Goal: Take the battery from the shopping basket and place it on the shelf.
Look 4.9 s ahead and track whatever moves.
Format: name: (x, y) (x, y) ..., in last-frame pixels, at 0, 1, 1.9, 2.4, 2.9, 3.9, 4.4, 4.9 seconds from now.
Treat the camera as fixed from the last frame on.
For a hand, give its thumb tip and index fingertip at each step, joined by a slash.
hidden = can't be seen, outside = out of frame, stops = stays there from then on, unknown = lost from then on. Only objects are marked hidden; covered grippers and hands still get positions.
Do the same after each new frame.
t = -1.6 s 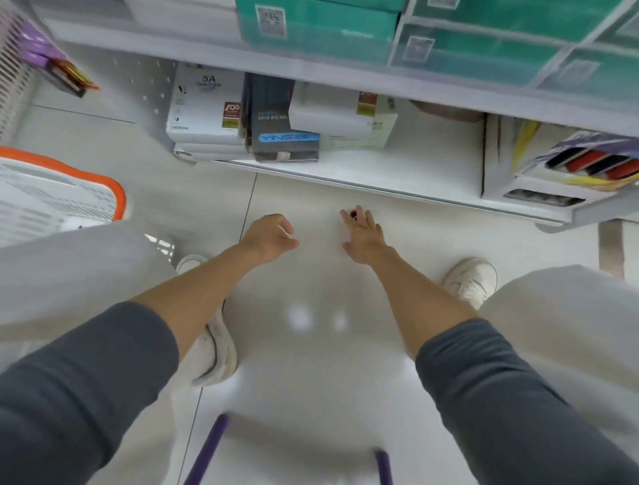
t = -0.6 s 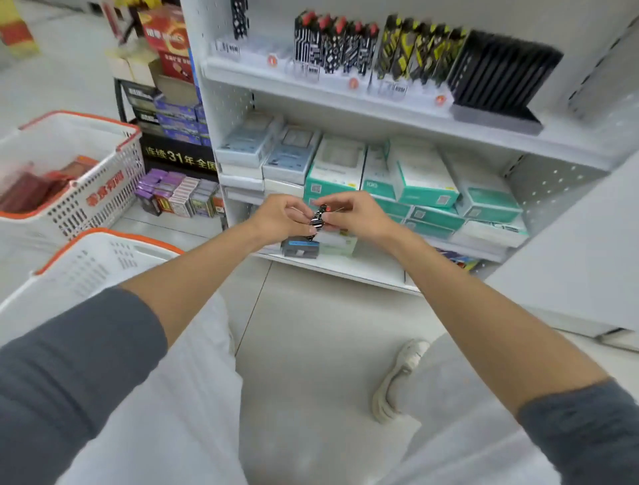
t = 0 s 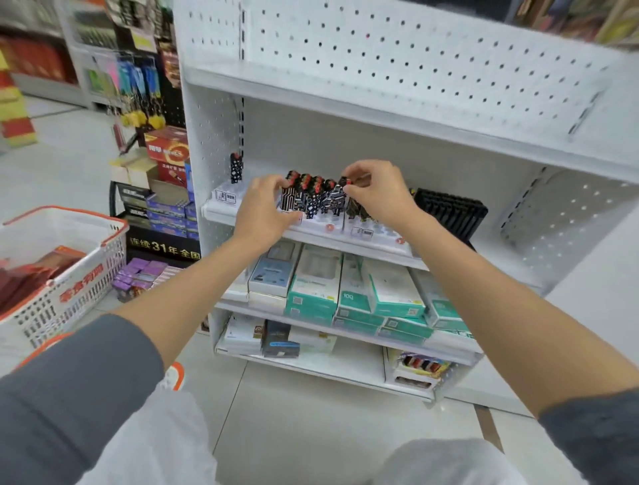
bunch of dark lighters: hidden hidden outside (27, 479) outside (136, 318) (267, 237) (377, 204)
black lighter: hidden hidden hidden hidden hidden hidden (312, 231) (409, 232)
left hand: (303, 213)/(287, 188) (245, 225)/(233, 219) (44, 471)/outside (80, 459)/outside outside (159, 319)/(150, 321) (297, 252)/(286, 244) (402, 221)/(395, 214)
right hand: (346, 187)/(343, 179) (287, 213)/(278, 206) (116, 423)/(107, 428) (112, 407)/(105, 410) (117, 411)/(108, 416) (159, 311)/(153, 305) (342, 226)/(332, 222) (419, 245)/(410, 208)

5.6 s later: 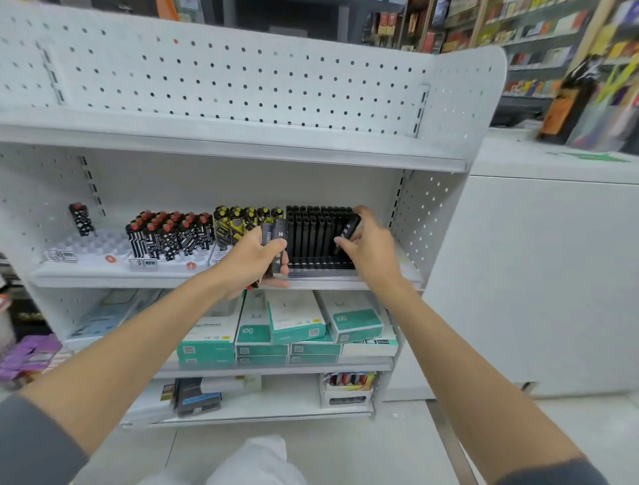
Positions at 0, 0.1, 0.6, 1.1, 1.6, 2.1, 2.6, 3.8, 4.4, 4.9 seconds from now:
bunch of dark lighters: (275, 243) (274, 241) (277, 241) (277, 241) (277, 243) (276, 231) (294, 228) hidden hidden hidden
black lighter: hidden hidden hidden hidden hidden (294, 235) (353, 236) hidden hidden hidden
black lighter: hidden hidden hidden hidden hidden hidden hidden (328, 221) (355, 228) (351, 231)
black lighter with white dots: hidden hidden hidden hidden hidden hidden hidden (267, 266) (282, 235) (280, 239)
left hand: (284, 238)/(284, 242) (283, 238)/(283, 240) (287, 244)/(288, 242) (287, 253)/(287, 242) (287, 253)/(286, 242) (292, 247)/(289, 240) (300, 237)/(303, 235) (294, 244)/(294, 225) (294, 234)/(291, 220) (285, 248)/(292, 229)
right hand: (336, 237)/(353, 209) (332, 237)/(349, 209) (337, 233)/(331, 207) (338, 229)/(333, 210) (340, 226)/(337, 211) (316, 208)/(318, 206) (367, 221)/(360, 215) (336, 235)/(329, 222) (354, 240)/(355, 211) (355, 229)/(347, 213)

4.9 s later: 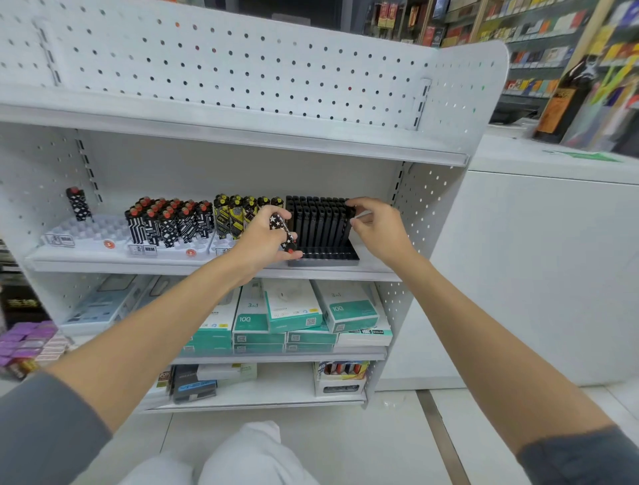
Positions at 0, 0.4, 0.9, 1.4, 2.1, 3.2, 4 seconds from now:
black lighter with white dots: (281, 228) (290, 223) (245, 207) (196, 201) (202, 217) hidden hidden
left hand: (285, 237)/(292, 218) (289, 232)/(277, 206) (232, 206)/(221, 190) (138, 226)/(129, 203) (138, 237)/(131, 207) outside outside
right hand: (354, 220)/(347, 204) (354, 211)/(343, 187) (244, 215)/(232, 187) (193, 213)/(193, 186) (209, 212)/(203, 208) outside outside

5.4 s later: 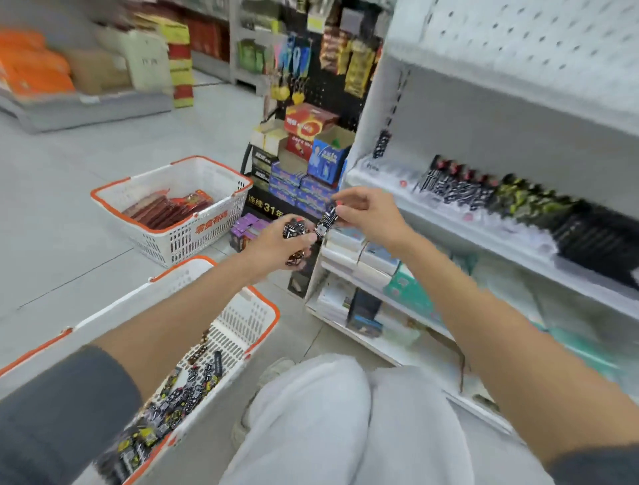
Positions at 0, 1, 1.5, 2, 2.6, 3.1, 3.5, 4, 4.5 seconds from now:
bunch of black-and-white patterned lighters: (296, 240) (428, 195) (431, 189) (430, 185) (419, 179) (418, 182) (407, 177) (390, 167) (390, 179)
black-and-white patterned lighter: (326, 219) (500, 187) (494, 192) (488, 197) hidden hidden hidden hidden hidden
black-and-white patterned lighter: hidden hidden hidden hidden (486, 177) (474, 187) (475, 184) hidden hidden
black-and-white patterned lighter: hidden hidden hidden hidden hidden hidden hidden (448, 159) (435, 175)
left hand: (317, 237)/(313, 230) (450, 187)/(441, 184) (448, 199)/(441, 191) (449, 197)/(443, 192) (429, 188)/(433, 185) (435, 194)/(434, 179) (428, 187)/(424, 175) (411, 166)/(408, 175) (386, 183)/(397, 176)
right hand: (338, 214)/(331, 206) (497, 184)/(501, 176) (492, 185)/(497, 181) (503, 167)/(495, 157) (497, 167)/(496, 158) (484, 178)/(476, 172) (489, 171)/(475, 169) (464, 151)/(462, 144) (447, 167)/(438, 164)

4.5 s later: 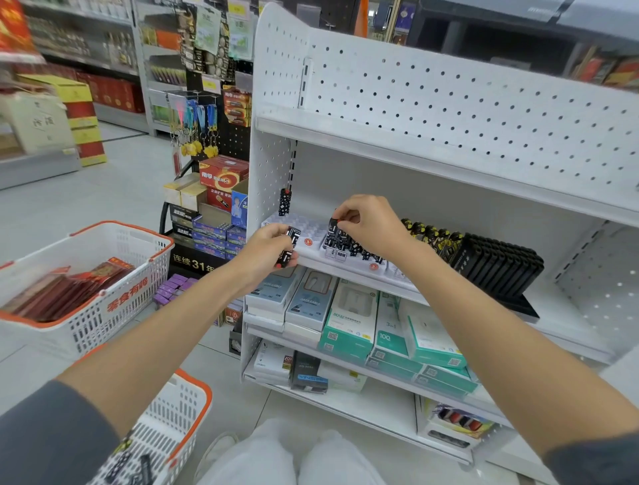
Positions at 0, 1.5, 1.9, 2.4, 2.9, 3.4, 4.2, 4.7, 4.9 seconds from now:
bunch of black and yellow lighters: hidden hidden hidden hidden hidden (83, 465) (118, 432) (97, 440) (86, 418)
black lighter: hidden hidden hidden (114, 428) (114, 428) (114, 428) (123, 421) (108, 433) (103, 409)
left hand: (287, 246)/(296, 239) (319, 256)/(319, 237) (321, 253)/(319, 240) (166, 364)/(158, 361) outside (88, 475)/(74, 477) (116, 451)/(111, 435) (116, 448)/(108, 448) (115, 426)/(103, 432)
right hand: (342, 223)/(334, 221) (349, 226)/(339, 222) (352, 229)/(341, 217) (230, 339)/(226, 333) (130, 451)/(122, 454) (147, 426)/(139, 431) (150, 416)/(143, 422) (146, 411)/(140, 414) (113, 407)/(117, 394)

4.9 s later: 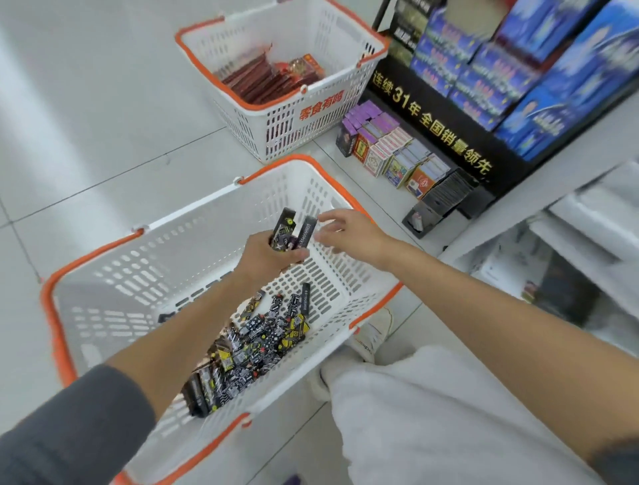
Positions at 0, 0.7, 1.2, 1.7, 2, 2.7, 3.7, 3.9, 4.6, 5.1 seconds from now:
bunch of black and yellow lighters: (284, 231) outside hidden hidden hidden hidden hidden hidden hidden hidden
left hand: (307, 254)/(296, 254) outside unknown

